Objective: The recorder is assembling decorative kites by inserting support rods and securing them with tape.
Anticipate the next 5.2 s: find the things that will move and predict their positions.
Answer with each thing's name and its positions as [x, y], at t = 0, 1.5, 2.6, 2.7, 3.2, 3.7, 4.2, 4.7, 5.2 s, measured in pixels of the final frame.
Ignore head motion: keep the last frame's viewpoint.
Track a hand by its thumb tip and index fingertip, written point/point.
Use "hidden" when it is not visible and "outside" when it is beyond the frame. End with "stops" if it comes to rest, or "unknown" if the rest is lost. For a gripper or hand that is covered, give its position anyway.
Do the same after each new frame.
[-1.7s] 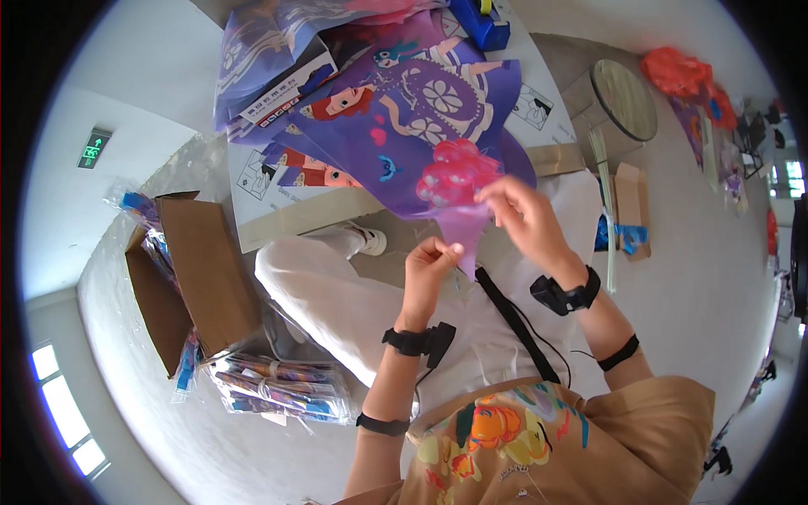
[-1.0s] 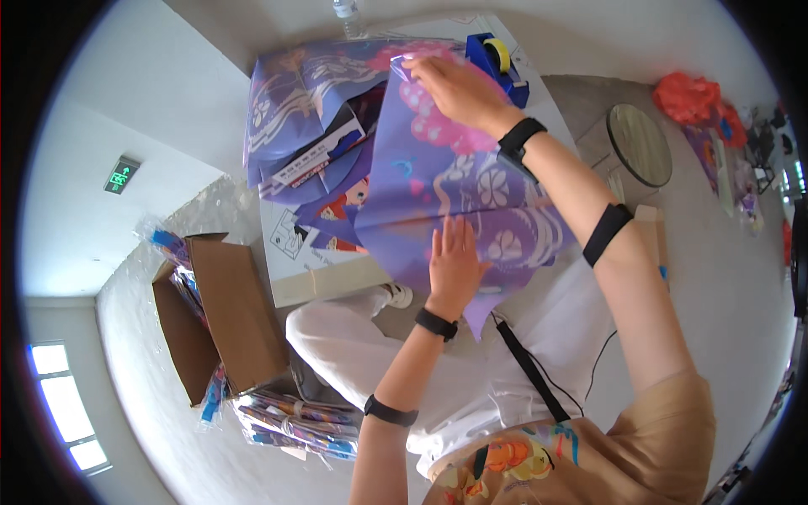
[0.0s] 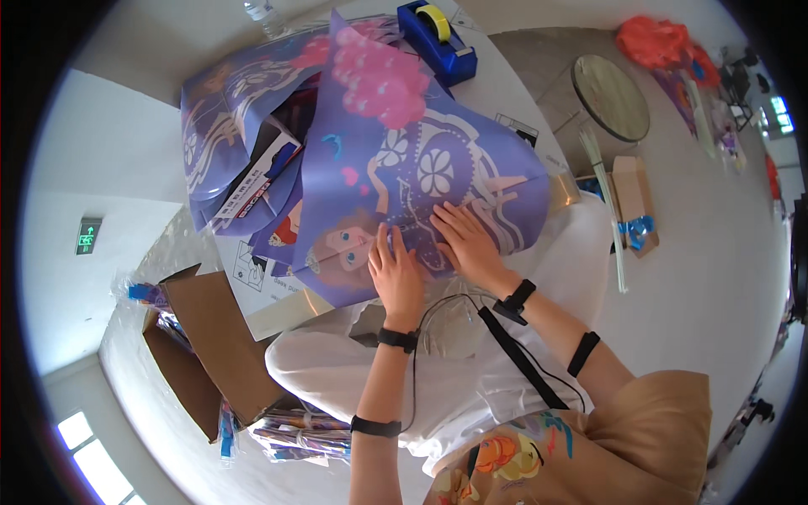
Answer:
purple princess kite sheet: [414, 187] [413, 196] [416, 185] [413, 189] [409, 195] [412, 191] [402, 192] [401, 199] [400, 202]
left hand: [410, 249]/[393, 226] [406, 252]/[399, 230] [385, 210]/[357, 192] [377, 211]/[346, 195] [316, 233]/[286, 225] [382, 254]/[355, 227] [418, 250]/[392, 224] [345, 271]/[307, 258] [342, 265]/[304, 256]
right hand: [441, 240]/[436, 218] [447, 227]/[442, 202] [400, 202]/[401, 170] [417, 188]/[422, 157] [518, 146]/[527, 121] [520, 141]/[529, 117] [419, 242]/[403, 218] [499, 198]/[503, 163] [508, 177]/[523, 139]

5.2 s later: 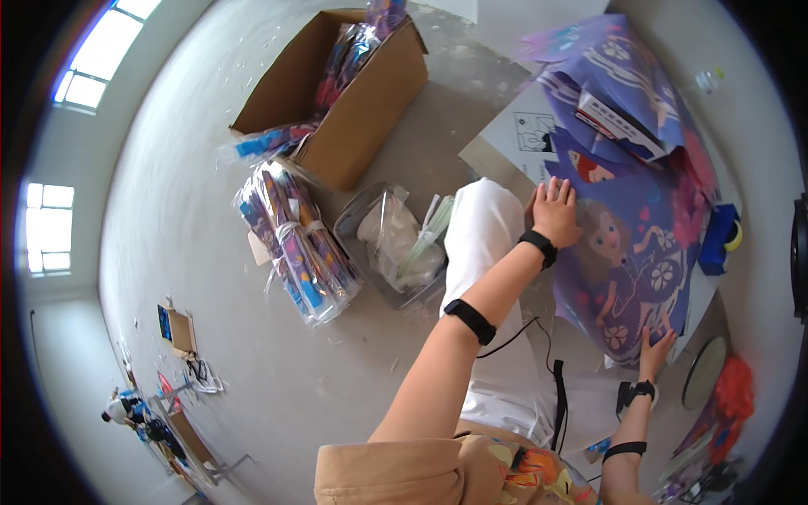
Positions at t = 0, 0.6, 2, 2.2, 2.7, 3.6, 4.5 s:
purple princess kite sheet: [631, 259] [647, 265] stops
thin white support rod: hidden hidden [655, 327] [645, 342] [633, 339] stops
left hand: [579, 228]/[571, 186] [453, 212]/[454, 211] [653, 143]/[652, 139] [604, 108]/[602, 106] [565, 96]/[557, 89] [601, 106]/[595, 92] [611, 117]/[596, 98]
right hand: [649, 329]/[676, 329] [647, 389]/[663, 373] [625, 403]/[630, 395] [623, 416]/[625, 410] [619, 406]/[622, 401] [617, 407]/[619, 405] [612, 408]/[615, 404]

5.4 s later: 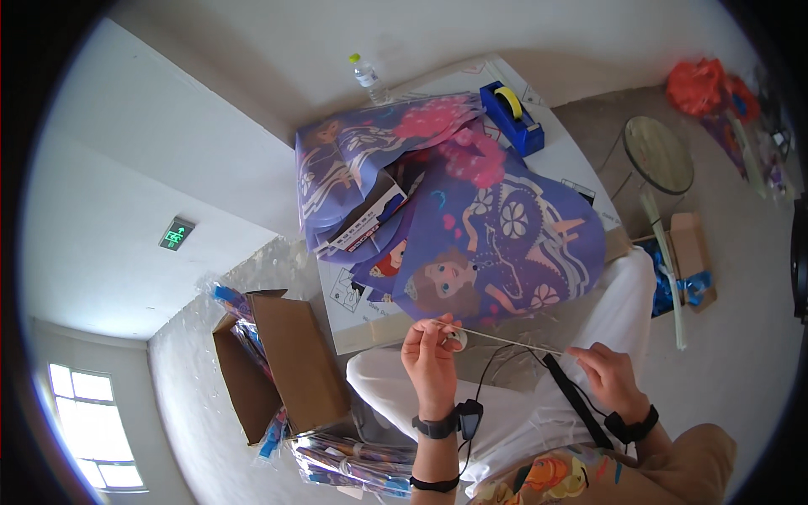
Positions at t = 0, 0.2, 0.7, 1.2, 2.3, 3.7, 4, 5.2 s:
thin white support rod: [508, 341] [509, 343] [514, 346] [515, 349] [484, 272] [483, 274] [488, 273] [491, 270]
left hand: [427, 326]/[436, 324] [425, 328]/[434, 328] [423, 331]/[431, 329] [428, 337]/[434, 335] [440, 306]/[434, 297] [434, 306]/[424, 288] [435, 306]/[426, 288] [532, 191]/[540, 186]

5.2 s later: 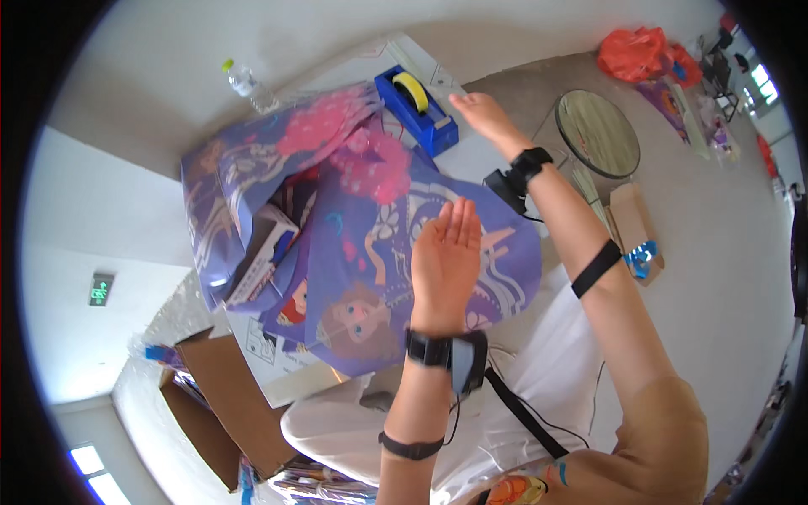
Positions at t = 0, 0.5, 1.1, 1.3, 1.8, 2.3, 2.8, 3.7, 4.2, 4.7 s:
strip of clear tape: hidden [432, 122] [476, 165] [513, 239] [515, 247] [499, 266] [380, 314] [394, 302] stops
left hand: [444, 216]/[454, 202] [424, 142]/[440, 136] [412, 139]/[434, 138] [415, 136]/[431, 137] [442, 130]/[440, 138] [330, 192]/[337, 179] [243, 381]/[239, 369] [290, 356]/[291, 356] stops
right hand: [450, 102]/[460, 110] [426, 112]/[427, 120] [508, 208]/[505, 206] [591, 345]/[591, 349] [588, 359]/[590, 364] [624, 338]/[624, 338] [513, 261]/[511, 257] [511, 229]/[510, 229] [506, 234]/[510, 226] [508, 231]/[512, 220]

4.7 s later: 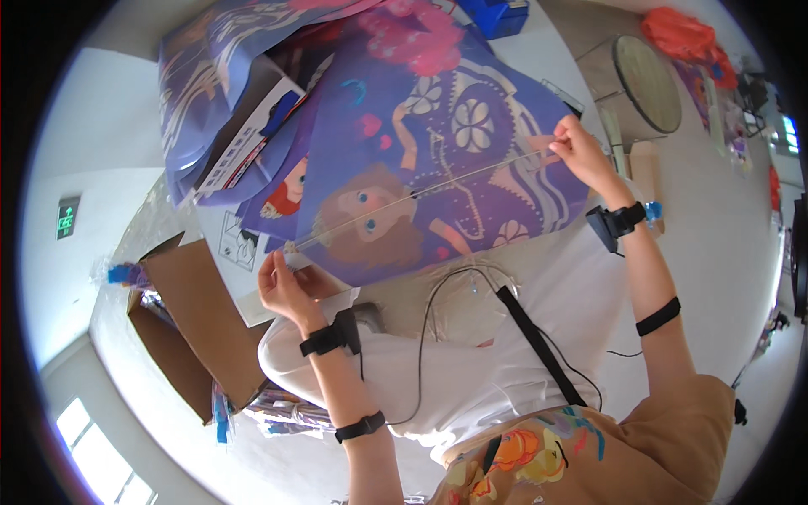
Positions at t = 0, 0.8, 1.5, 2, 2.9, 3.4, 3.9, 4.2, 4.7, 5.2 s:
purple princess kite sheet: [432, 158] [432, 158] [432, 158] [432, 158] [432, 158] [432, 158] [427, 205] [441, 221] [497, 46] [404, 172]
left hand: [276, 254]/[276, 255] [283, 250]/[281, 252] [281, 253]/[277, 255] [283, 249]/[280, 252] [285, 249]/[282, 252] [282, 254]/[284, 255] [292, 328]/[246, 328] [271, 503]/outside [519, 439]/[605, 464] [476, 343]/[476, 333]
right hand: [552, 142]/[560, 131] [555, 140]/[562, 131] [548, 138]/[558, 132] [547, 134]/[555, 127] [547, 148]/[524, 136] [313, 239]/[302, 225] [305, 317]/[260, 309] [330, 494]/[284, 465] unknown

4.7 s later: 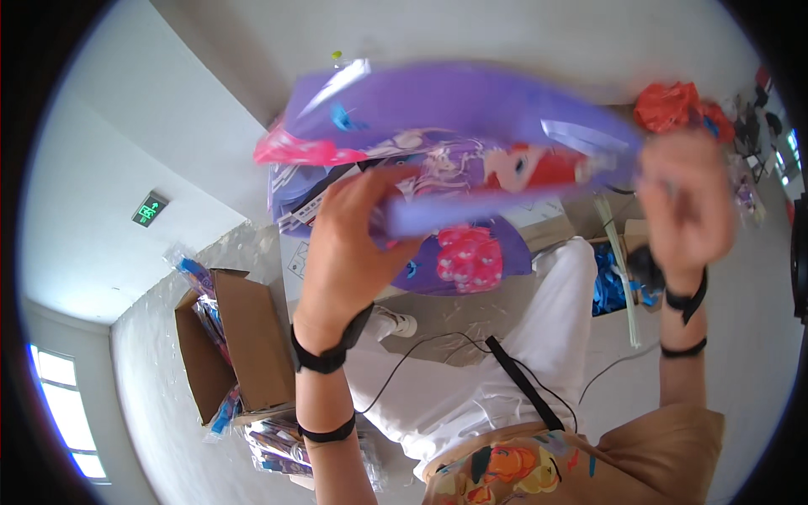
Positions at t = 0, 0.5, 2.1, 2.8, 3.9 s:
purple princess kite sheet: [461, 145] [429, 240] [484, 238] [492, 250] [491, 254]
left hand: [413, 234]/[408, 176] [455, 339]/[458, 335] [472, 330]/[473, 321] [496, 324]/[503, 324] [502, 334]/[505, 336]
right hand: [628, 175]/[641, 159] [501, 337]/[498, 322] [576, 247]/[574, 251] [522, 348]/[512, 330] [519, 345]/[523, 341]

